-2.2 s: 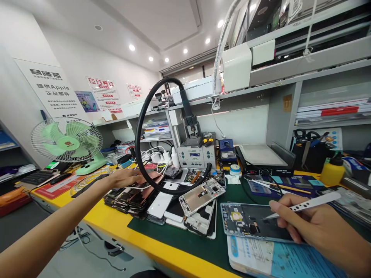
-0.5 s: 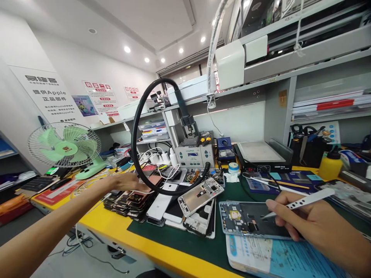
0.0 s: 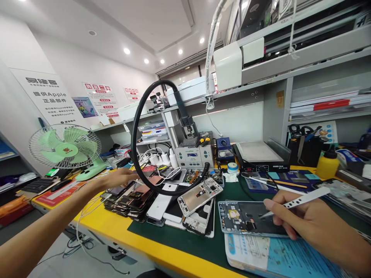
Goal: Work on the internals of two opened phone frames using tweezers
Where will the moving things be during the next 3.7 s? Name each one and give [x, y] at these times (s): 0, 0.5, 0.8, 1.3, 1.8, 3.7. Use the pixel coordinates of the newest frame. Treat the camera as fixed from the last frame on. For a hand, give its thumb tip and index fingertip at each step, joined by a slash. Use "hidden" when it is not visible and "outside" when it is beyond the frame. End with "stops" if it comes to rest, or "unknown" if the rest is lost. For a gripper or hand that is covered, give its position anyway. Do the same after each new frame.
dark phone screen panel: hidden [130, 180] [124, 184] [129, 177] [122, 184] hidden

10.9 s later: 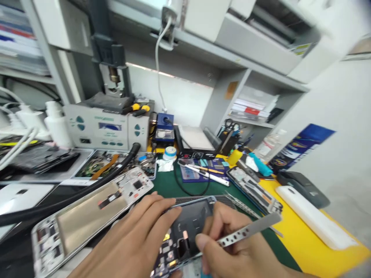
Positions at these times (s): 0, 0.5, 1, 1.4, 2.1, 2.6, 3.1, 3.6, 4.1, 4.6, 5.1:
silver perforated tweezers: [242, 233] [213, 209] [176, 177] [164, 187] [176, 204] [182, 193] [178, 189] [182, 212] [197, 222] [195, 221] [197, 225]
gold-handled precision knife: [209, 170] [209, 170] [209, 170] [208, 168] [233, 174] [232, 179] [231, 204] [237, 218] [251, 225] [249, 223] [247, 222]
right hand: [195, 233]/[214, 242] [189, 261]/[207, 241] [231, 170]/[228, 162] [214, 173]/[213, 166] [240, 161]/[240, 166] [217, 190]/[237, 200] [208, 225]/[220, 223] [206, 236]/[206, 250] [202, 242]/[208, 263] [200, 247]/[207, 265] [202, 246]/[209, 265]

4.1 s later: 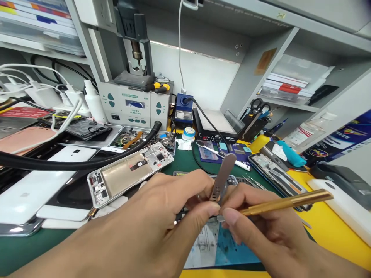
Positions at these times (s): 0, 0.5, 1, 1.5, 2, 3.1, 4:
left hand: [207, 206]/[218, 212] [210, 203]/[209, 215] [212, 205]/[216, 218] [211, 206]/[214, 218] [209, 203]/[212, 217] [209, 205]/[207, 224] [211, 203]/[204, 222]

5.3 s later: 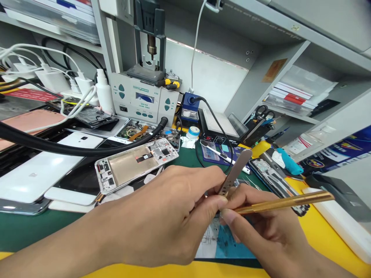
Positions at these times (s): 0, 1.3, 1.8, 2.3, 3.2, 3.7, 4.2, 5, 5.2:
gold-handled precision knife: [276, 204] [275, 208] [271, 209] [265, 199] [269, 203] [274, 203] [268, 197] [271, 202] [267, 201]
left hand: [217, 199]/[207, 217] [217, 195]/[206, 210] [217, 197]/[207, 208] [215, 197]/[214, 208] [227, 204]/[210, 205] [216, 195]/[204, 210] [217, 194]/[205, 211] [214, 193]/[208, 209] [214, 194]/[205, 209]
right hand: [221, 207]/[227, 226] [220, 215]/[227, 230] [219, 216]/[229, 230] [221, 204]/[229, 223] [222, 207]/[226, 224] [223, 205]/[228, 224] [219, 201]/[226, 220] [220, 216]/[223, 227] [221, 213]/[222, 225]

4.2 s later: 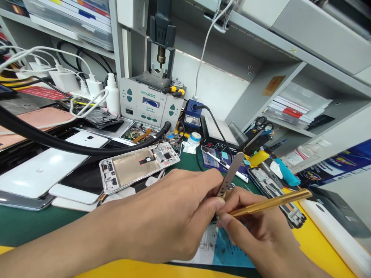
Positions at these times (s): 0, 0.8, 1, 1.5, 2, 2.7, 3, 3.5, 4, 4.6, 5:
silver perforated tweezers: [225, 185] [225, 185] [224, 186] [221, 184] [219, 184] [221, 184] [218, 185] [215, 183] [212, 187] [212, 187] [213, 190]
gold-handled precision knife: [265, 205] [268, 210] [264, 208] [256, 200] [257, 200] [260, 204] [254, 198] [257, 185] [253, 186] stops
left hand: [218, 200]/[205, 215] [214, 198]/[208, 213] [214, 199]/[206, 212] [215, 199]/[206, 210] [209, 201]/[209, 208] [212, 200]/[199, 211] [214, 203]/[207, 209] [222, 199]/[208, 209] [217, 203]/[203, 212] [216, 203]/[203, 213] [212, 204]/[201, 213]
right hand: [218, 207]/[225, 226] [219, 221]/[222, 233] [220, 218]/[220, 230] [217, 208]/[224, 224] [217, 207]/[227, 226] [216, 209]/[225, 228] [213, 211]/[226, 221] [224, 197]/[234, 205] [223, 198]/[233, 204] [224, 203]/[232, 206] [223, 205]/[233, 206]

